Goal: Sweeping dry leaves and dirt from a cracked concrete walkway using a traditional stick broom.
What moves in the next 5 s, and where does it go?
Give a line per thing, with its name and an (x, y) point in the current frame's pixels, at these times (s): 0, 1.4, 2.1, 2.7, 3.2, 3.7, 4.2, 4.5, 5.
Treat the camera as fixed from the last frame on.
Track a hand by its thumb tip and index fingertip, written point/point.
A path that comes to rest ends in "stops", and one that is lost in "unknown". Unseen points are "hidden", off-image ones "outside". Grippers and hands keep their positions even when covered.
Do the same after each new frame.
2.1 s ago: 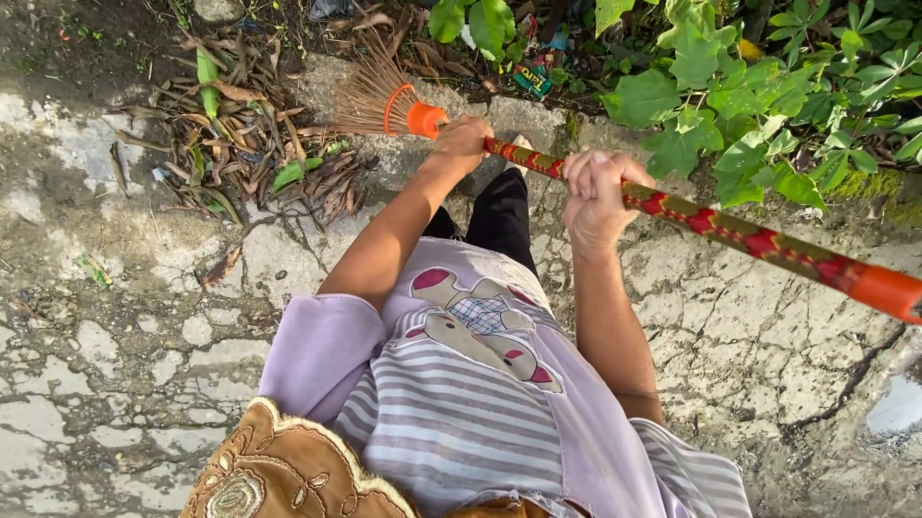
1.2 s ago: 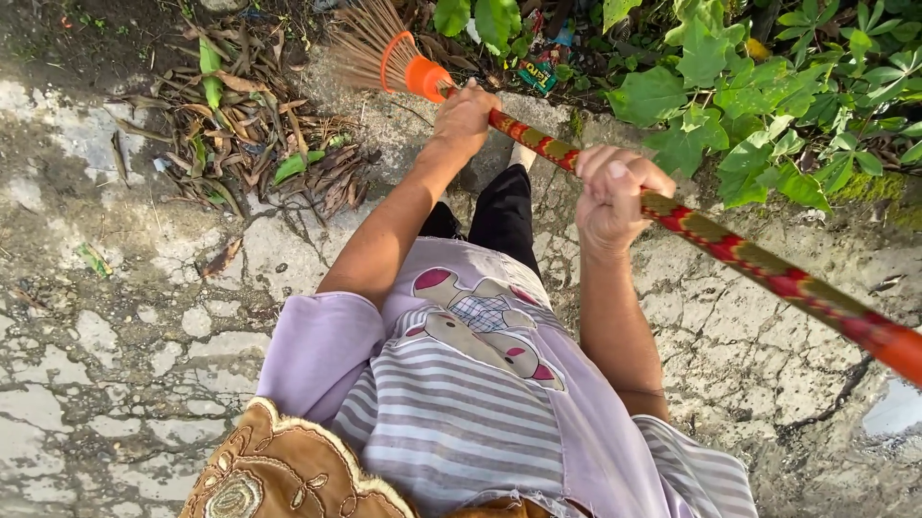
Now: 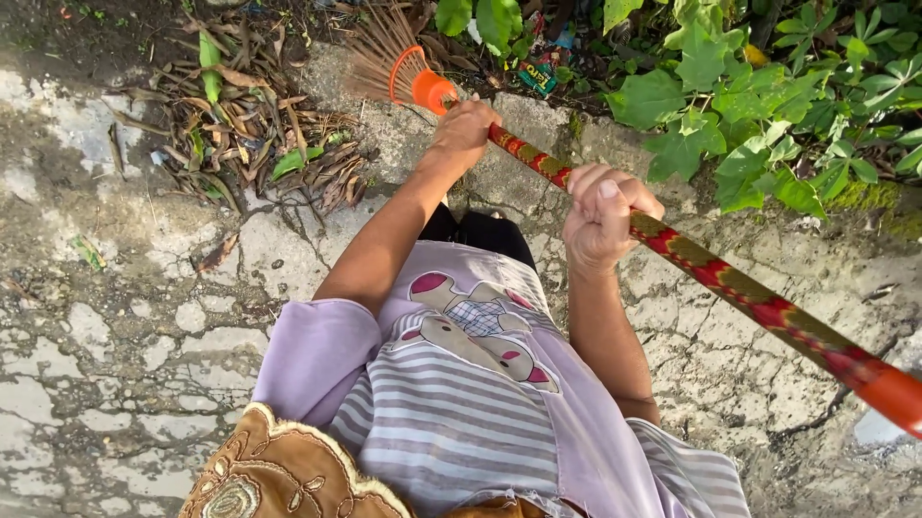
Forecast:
stick broom with red and gold handle: (555, 171) (594, 188) (590, 190) (572, 183) (579, 193) (605, 208) (593, 215) (629, 217) (615, 225)
left hand: (479, 129)/(496, 137) (521, 137)/(520, 140) (521, 143)/(515, 155) (509, 135)/(505, 151) (512, 144)/(509, 159) (528, 158)/(527, 173) (523, 171)/(527, 176) (548, 164)/(551, 177) (538, 180)/(545, 190)
right hand: (599, 186)/(596, 220) (636, 206)/(636, 233) (629, 208)/(633, 238) (605, 198)/(610, 229) (614, 217)/(617, 244) (653, 236)/(651, 264) (635, 230)/(635, 262) (691, 246)/(686, 275) (673, 243)/(664, 269)

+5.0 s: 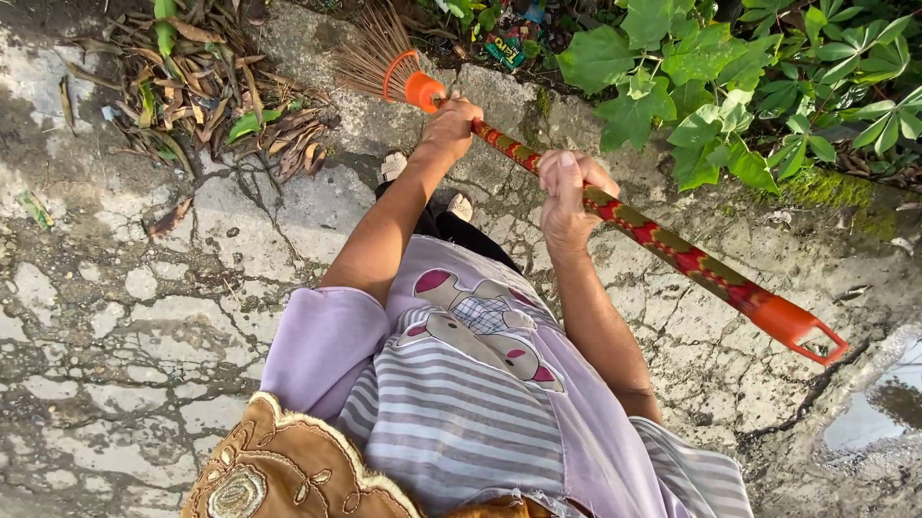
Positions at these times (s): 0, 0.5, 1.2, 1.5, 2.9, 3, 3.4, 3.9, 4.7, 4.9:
stick broom with red and gold handle: (532, 161) (549, 144) (528, 87) outside (165, 33) (178, 46) (217, 84) (161, 107) (21, 59) outside
left hand: (468, 123)/(475, 134) (478, 104)/(482, 117) (457, 88)/(453, 95) (371, 30)/(363, 30) (197, 43)/(200, 62) (206, 47)/(210, 67) (249, 70)/(241, 103) (195, 84)/(177, 110) outside outside
right hand: (565, 158)/(558, 191) (589, 155)/(584, 185) (573, 152)/(581, 131) (473, 147)/(478, 147) (281, 92)/(281, 66) (298, 100)/(299, 79) (357, 141)/(359, 128) (323, 138)/(329, 121) (226, 66)/(214, 53) (199, 48)/(178, 31)

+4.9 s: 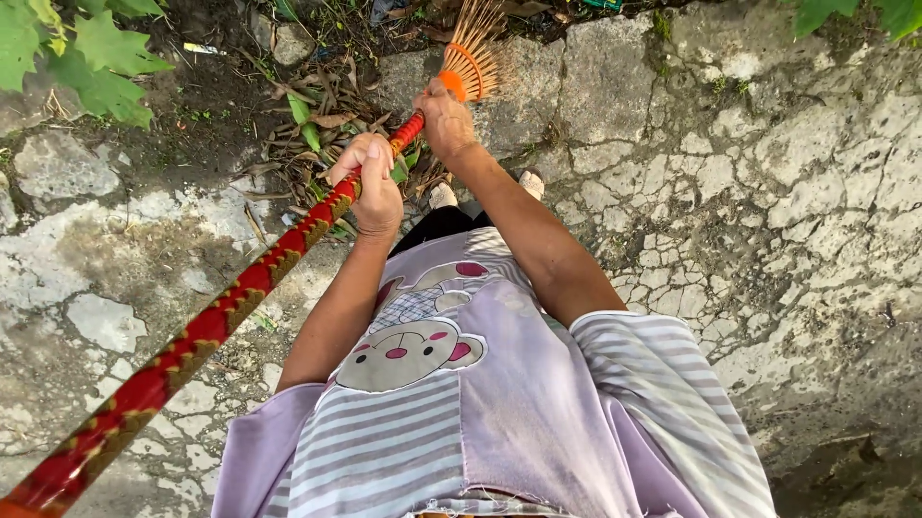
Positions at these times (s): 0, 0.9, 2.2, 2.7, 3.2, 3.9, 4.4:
stick broom with red and gold handle: (346, 191) (424, 190) (371, 214) (426, 208) (399, 212) (394, 225) (456, 210)
left hand: (378, 148)/(379, 179) (486, 147)/(479, 165) (390, 165)/(413, 191) (473, 161)/(467, 186) (435, 157)/(436, 183) (407, 187)/(427, 190) (493, 169)/(488, 178)
right hand: (434, 117)/(417, 111) (525, 131)/(516, 122) (446, 117)/(443, 114) (517, 133)/(506, 122) (478, 123)/(471, 116) (462, 125)/(442, 117) (515, 117)/(503, 105)

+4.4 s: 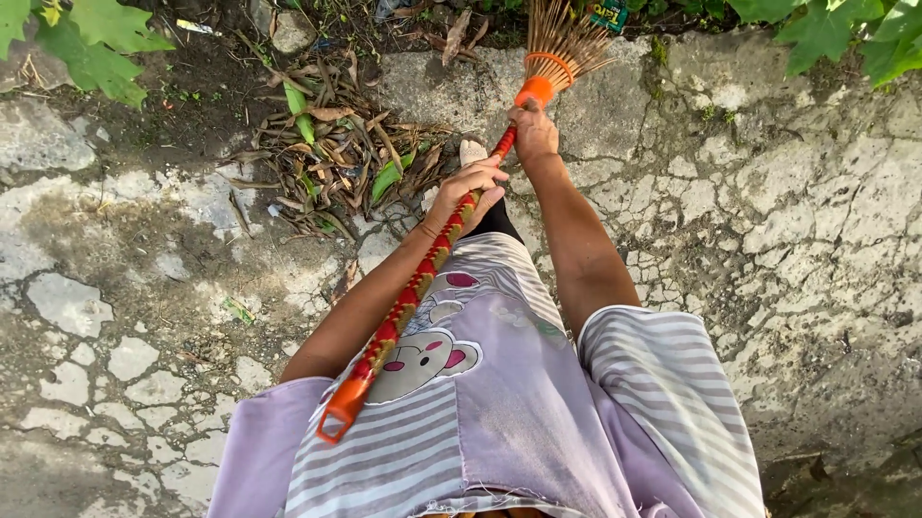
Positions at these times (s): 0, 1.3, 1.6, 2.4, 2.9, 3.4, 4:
stick broom with red and gold handle: (457, 220) (358, 175) (386, 187) (337, 137) (370, 122) (328, 103) (265, 80)
left hand: (502, 188)/(496, 195) (391, 128)/(419, 154) (419, 135)/(428, 177) (353, 60)/(381, 109) (397, 38)/(418, 85) (342, 10)/(373, 56) outside/(302, 30)
right hand: (518, 132)/(508, 119) (457, 105)/(451, 102) (478, 126)/(470, 117) (432, 72)/(420, 69) (477, 69)/(464, 67) (438, 52)/(422, 51) (396, 27)/(384, 28)

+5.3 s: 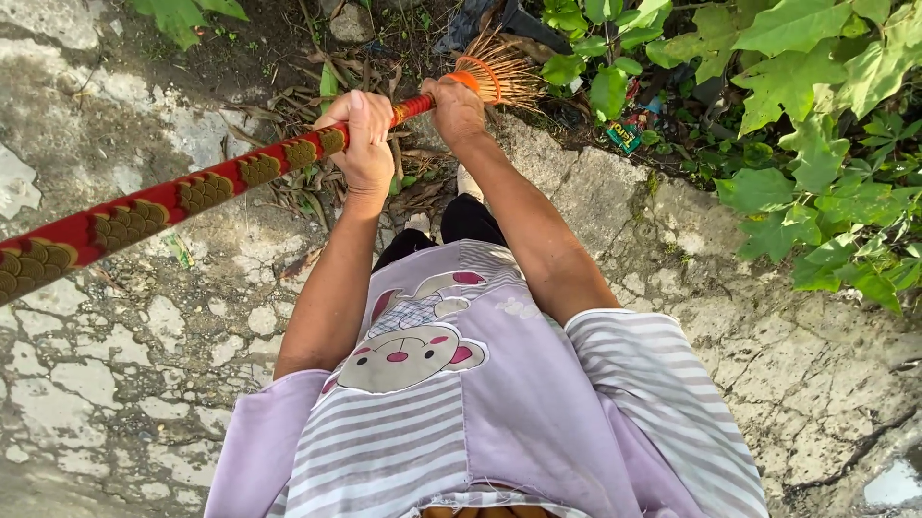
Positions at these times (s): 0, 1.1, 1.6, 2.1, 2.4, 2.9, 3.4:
stick broom with red and gold handle: (324, 141) (339, 182) (286, 107) (344, 106) (357, 119) (301, 122) (294, 132)
left hand: (357, 96)/(373, 134) (379, 152)/(385, 192) (314, 63)/(337, 103) (374, 59)/(393, 106) (395, 67)/(404, 116) (329, 62)/(351, 112) (325, 94)/(342, 136)
right hand: (436, 103)/(423, 102) (441, 158)/(436, 153) (429, 76)/(422, 79) (471, 120)/(472, 118) (464, 116)/(455, 113) (426, 107)/(417, 95) (434, 113)/(433, 115)

